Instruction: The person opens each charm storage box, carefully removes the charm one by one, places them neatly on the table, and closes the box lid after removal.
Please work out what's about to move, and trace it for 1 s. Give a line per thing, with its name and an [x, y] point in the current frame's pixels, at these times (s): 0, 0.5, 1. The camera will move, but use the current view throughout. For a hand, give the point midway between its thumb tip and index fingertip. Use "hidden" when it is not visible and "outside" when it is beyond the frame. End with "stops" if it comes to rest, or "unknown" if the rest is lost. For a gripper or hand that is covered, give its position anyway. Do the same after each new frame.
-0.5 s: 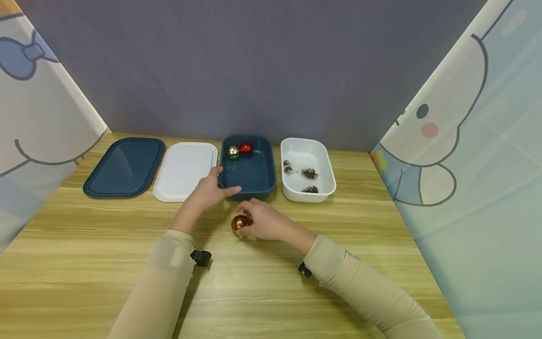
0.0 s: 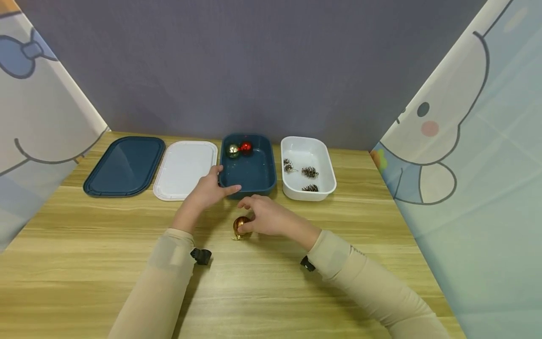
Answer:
right hand: [235, 221] [242, 186] unknown

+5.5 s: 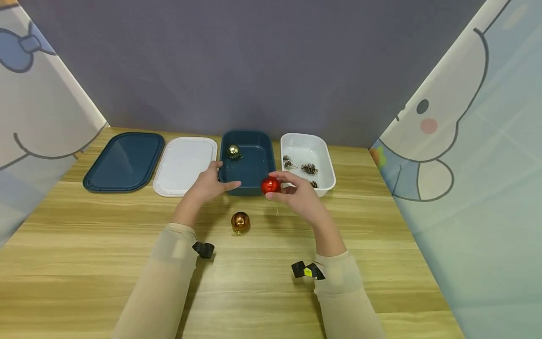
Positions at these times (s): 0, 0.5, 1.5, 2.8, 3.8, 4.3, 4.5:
red ball ornament: [271, 186] [271, 206] [270, 220] [272, 225] stops
right hand: [265, 186] [266, 209] [265, 223] [267, 220] [274, 197] [272, 168] unknown

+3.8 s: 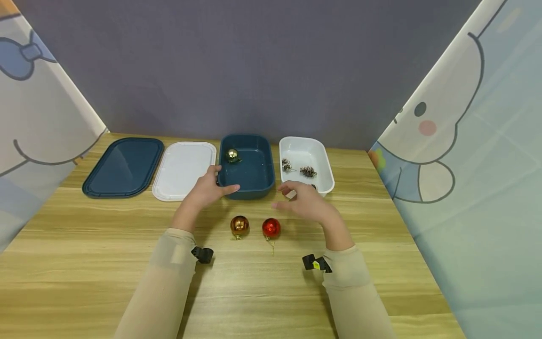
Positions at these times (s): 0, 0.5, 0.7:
right hand: [273, 200] [271, 171] unknown

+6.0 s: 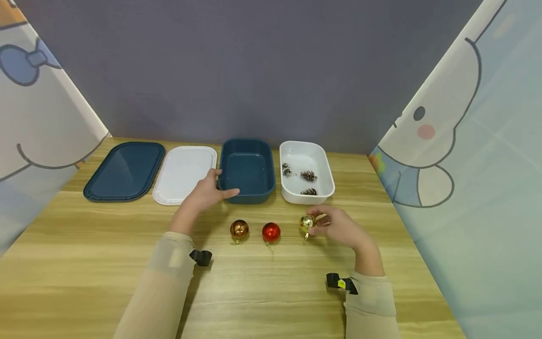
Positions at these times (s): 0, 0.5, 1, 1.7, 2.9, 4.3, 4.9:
gold ball ornament: [307, 224] [310, 225] [308, 227] [307, 228] [303, 240] stops
right hand: [308, 226] [310, 226] [308, 227] [306, 229] [313, 219] [323, 179] [323, 180]

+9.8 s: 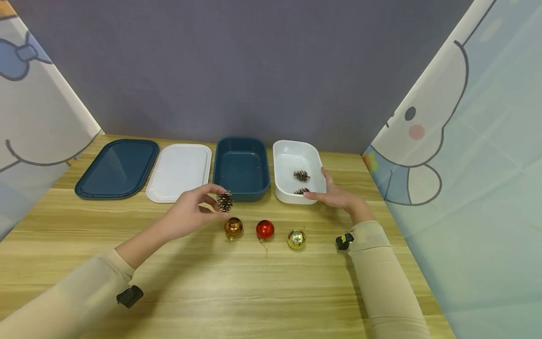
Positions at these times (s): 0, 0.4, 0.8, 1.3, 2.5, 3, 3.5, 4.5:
frosted pine cone ornament: [224, 202] [220, 227] [225, 246] [227, 266] [232, 260] stops
left hand: [224, 207] [221, 234] [225, 255] [227, 278] [233, 270] [233, 260] [254, 234] [297, 206]

